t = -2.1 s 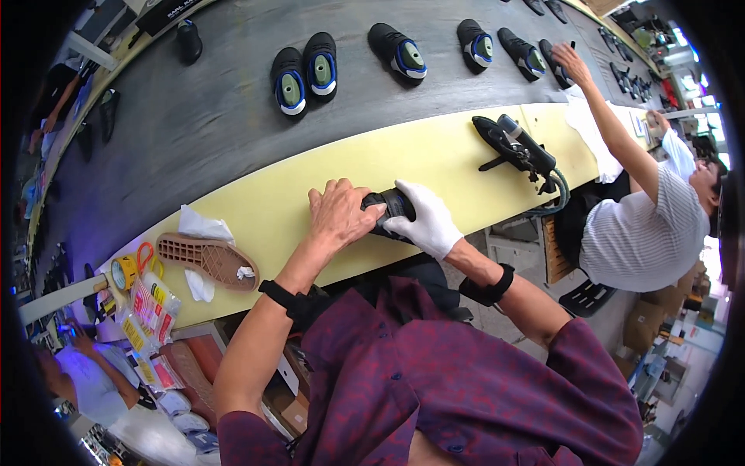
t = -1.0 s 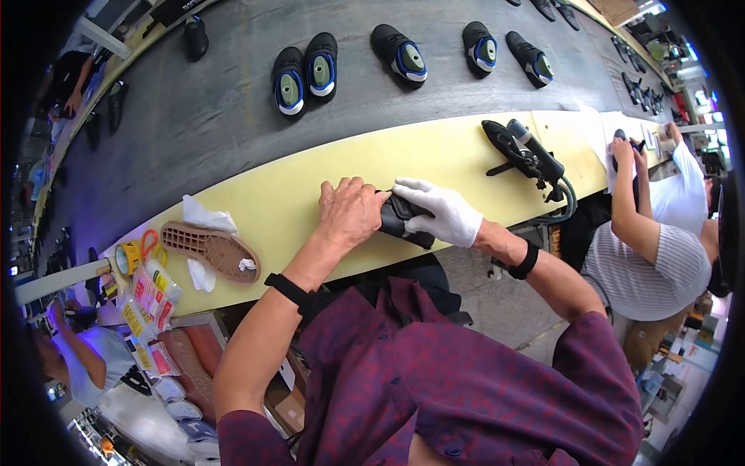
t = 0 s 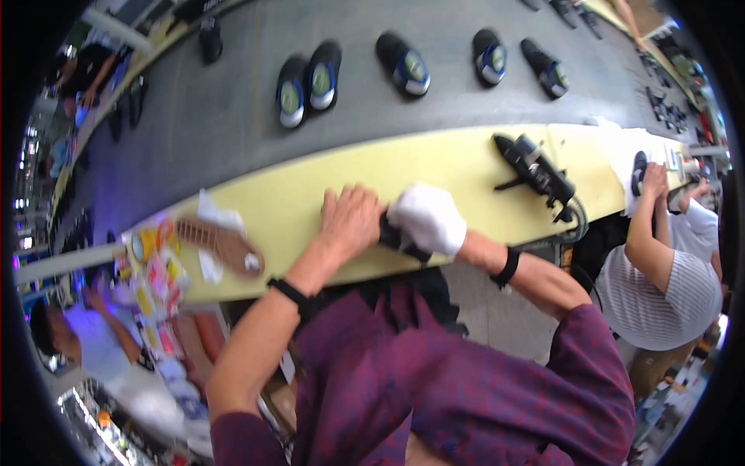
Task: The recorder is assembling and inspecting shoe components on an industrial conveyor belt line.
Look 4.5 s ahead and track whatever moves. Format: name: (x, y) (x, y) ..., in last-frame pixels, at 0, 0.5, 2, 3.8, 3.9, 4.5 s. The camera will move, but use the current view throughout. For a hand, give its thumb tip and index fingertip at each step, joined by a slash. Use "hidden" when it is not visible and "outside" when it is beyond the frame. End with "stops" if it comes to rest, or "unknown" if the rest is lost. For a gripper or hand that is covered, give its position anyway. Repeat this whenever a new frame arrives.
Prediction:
black strap sneaker with blue collar: (390, 231) (379, 237) (217, 141) (188, 152) stops
black strap sneaker with blue collar: (292, 91) (292, 91) (255, 111) (373, 218) stops
black handheld iron with hose: (533, 169) (533, 169) (533, 169) (529, 172) (530, 171) (424, 199)
left hand: (375, 215)/(368, 215) (371, 224)/(368, 214) (215, 165)/(189, 153) (360, 225)/(348, 202) (360, 225)/(350, 202) (374, 244)/(350, 217)
right hand: (398, 226)/(401, 220) (382, 249)/(382, 220) (259, 125)/(277, 120) (508, 154)/(527, 138) (508, 153)/(525, 138) (397, 213)/(419, 202)

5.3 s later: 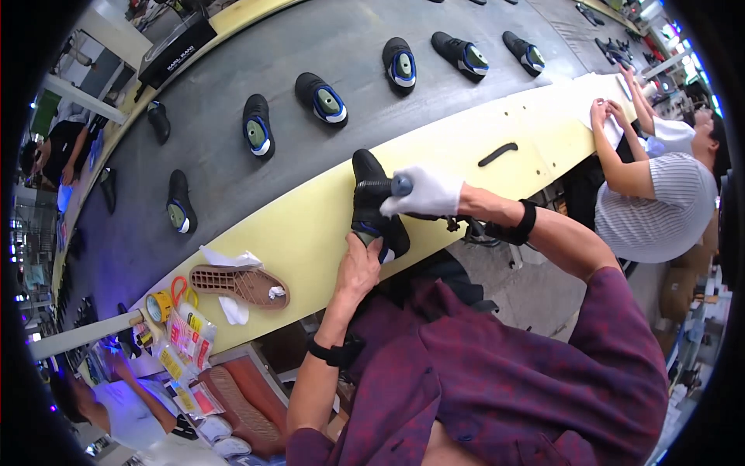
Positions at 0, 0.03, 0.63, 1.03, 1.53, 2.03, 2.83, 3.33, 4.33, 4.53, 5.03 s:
black strap sneaker with blue collar: (376, 210) (379, 208) (374, 215) (384, 218) (415, 196) (402, 195) (398, 198) (373, 223) (363, 226) (360, 229) (374, 221)
black handheld iron with hose: (402, 193) (404, 193) (469, 189) (483, 206) (502, 211) (466, 187) (419, 193) (451, 166) (487, 157) stops
left hand: (376, 240)/(357, 234) (377, 237)/(359, 234) (372, 240)/(366, 251) (392, 246)/(386, 255) (398, 214)/(413, 161) (383, 225)/(367, 202) (369, 219)/(362, 207) (331, 246)/(332, 220) (364, 239)/(351, 205) (352, 247)/(350, 210) (359, 232)/(358, 210)
right hand: (386, 206)/(404, 196) (385, 213)/(402, 202) (451, 203)/(460, 193) (466, 221)/(474, 210) (488, 223)/(498, 220) (452, 206)/(466, 198) (400, 201)/(419, 194) (428, 175)/(444, 176) (373, 235)/(361, 208) (369, 225)/(374, 212) (365, 173)/(368, 177)

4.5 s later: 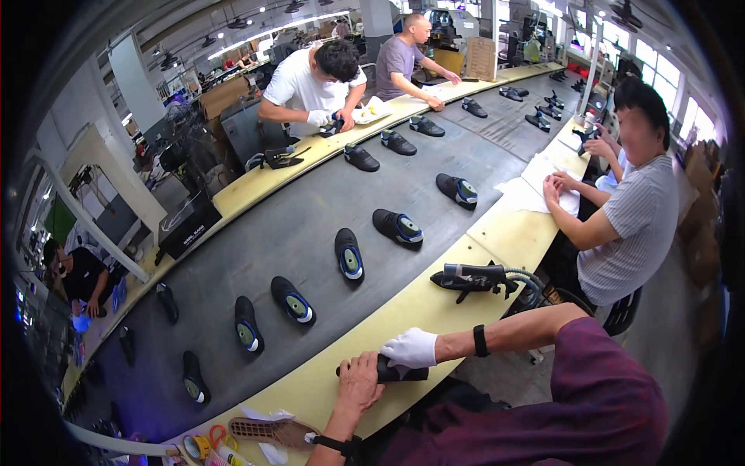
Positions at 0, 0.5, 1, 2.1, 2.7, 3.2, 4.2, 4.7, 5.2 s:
black strap sneaker with blue collar: (384, 368) (389, 359) (391, 360) (375, 383) (239, 382) (203, 346) hidden hidden (184, 375)
black strap sneaker with blue collar: (248, 325) (248, 325) (248, 325) (248, 325) (248, 325) (248, 325) (351, 259) (346, 320) (368, 365)
left hand: (381, 384)/(373, 354) (384, 371)/(380, 353) (387, 377)/(379, 369) (375, 410)/(356, 398) (238, 384)/(243, 381) (213, 351)/(193, 346) (361, 258)/(341, 262) (333, 334)/(340, 327) (368, 398)/(359, 369)
right hand: (391, 363)/(393, 351) (378, 322)/(382, 324) (389, 357)/(394, 353) (385, 397)/(388, 374) (417, 361)/(410, 343) (431, 366)/(428, 349) (416, 368)/(411, 355) (415, 363)/(412, 355) (400, 369)/(392, 350)

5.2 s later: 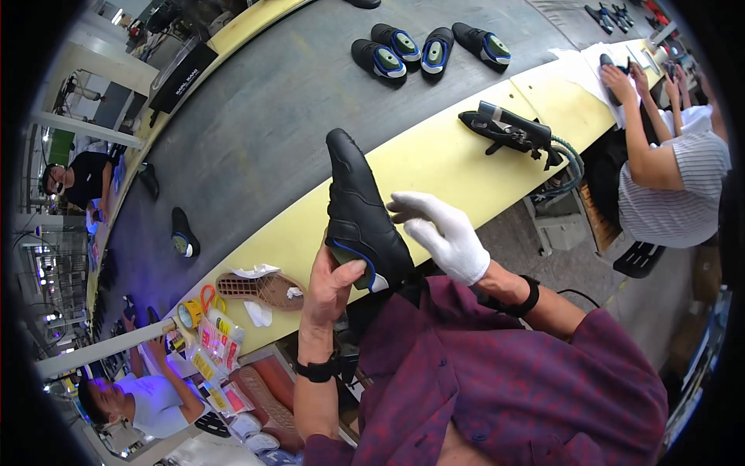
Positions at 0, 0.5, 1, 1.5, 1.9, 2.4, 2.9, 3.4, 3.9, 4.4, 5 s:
black strap sneaker with blue collar: (362, 216) (388, 220) (391, 209) (395, 211) (401, 205) stops
black handheld iron with hose: (506, 129) (506, 129) (506, 129) (506, 129) (502, 126) (460, 147) (420, 188) (413, 186) (418, 187) (407, 185) (414, 188)
left hand: (357, 262)/(352, 218) (390, 258)/(379, 218) (400, 255)/(380, 220) (379, 229)/(381, 189) (387, 230)/(368, 204) (375, 239)/(354, 213) (370, 232)/(350, 212) (302, 264)/(287, 250) (300, 280)/(297, 267) (315, 281)/(315, 266) (336, 270)/(335, 257)
right hand: (404, 225)/(397, 197) (392, 211)/(398, 200) (395, 242)/(399, 196) (408, 219)/(407, 199) (504, 113)/(513, 95) (439, 166)/(455, 154) (396, 208)/(420, 191) (385, 198)/(413, 179) (391, 200)/(419, 182) (381, 204)/(406, 186) (378, 210)/(392, 194)

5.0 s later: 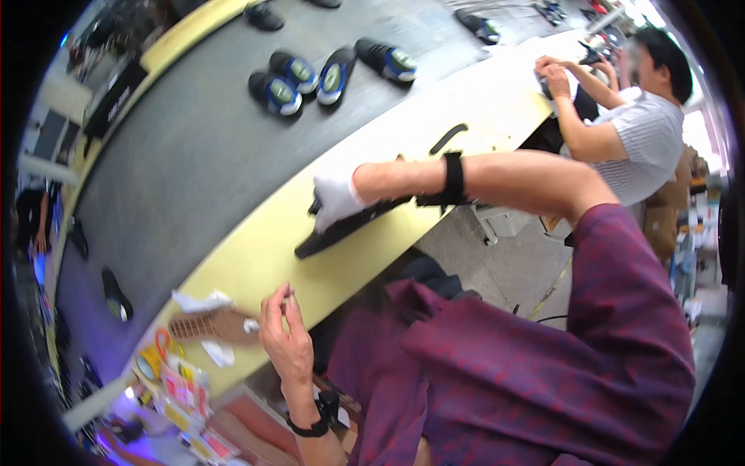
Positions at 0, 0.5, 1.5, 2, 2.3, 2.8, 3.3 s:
black strap sneaker with blue collar: (343, 227) (356, 206) (353, 215) stops
black handheld iron with hose: (355, 205) (449, 135) (459, 115) stops
left hand: (288, 301)/(285, 288) (351, 246)/(324, 211) (346, 240)/(331, 203) (344, 237)/(331, 202) (341, 234)/(332, 203) (350, 237)/(335, 209) (350, 234)/(351, 213)
right hand: (321, 232)/(333, 214) (411, 142)/(425, 138) (326, 178)/(319, 163) (366, 225)/(351, 193) (360, 228)/(359, 199) (346, 212)/(354, 189) (342, 197)/(350, 191)

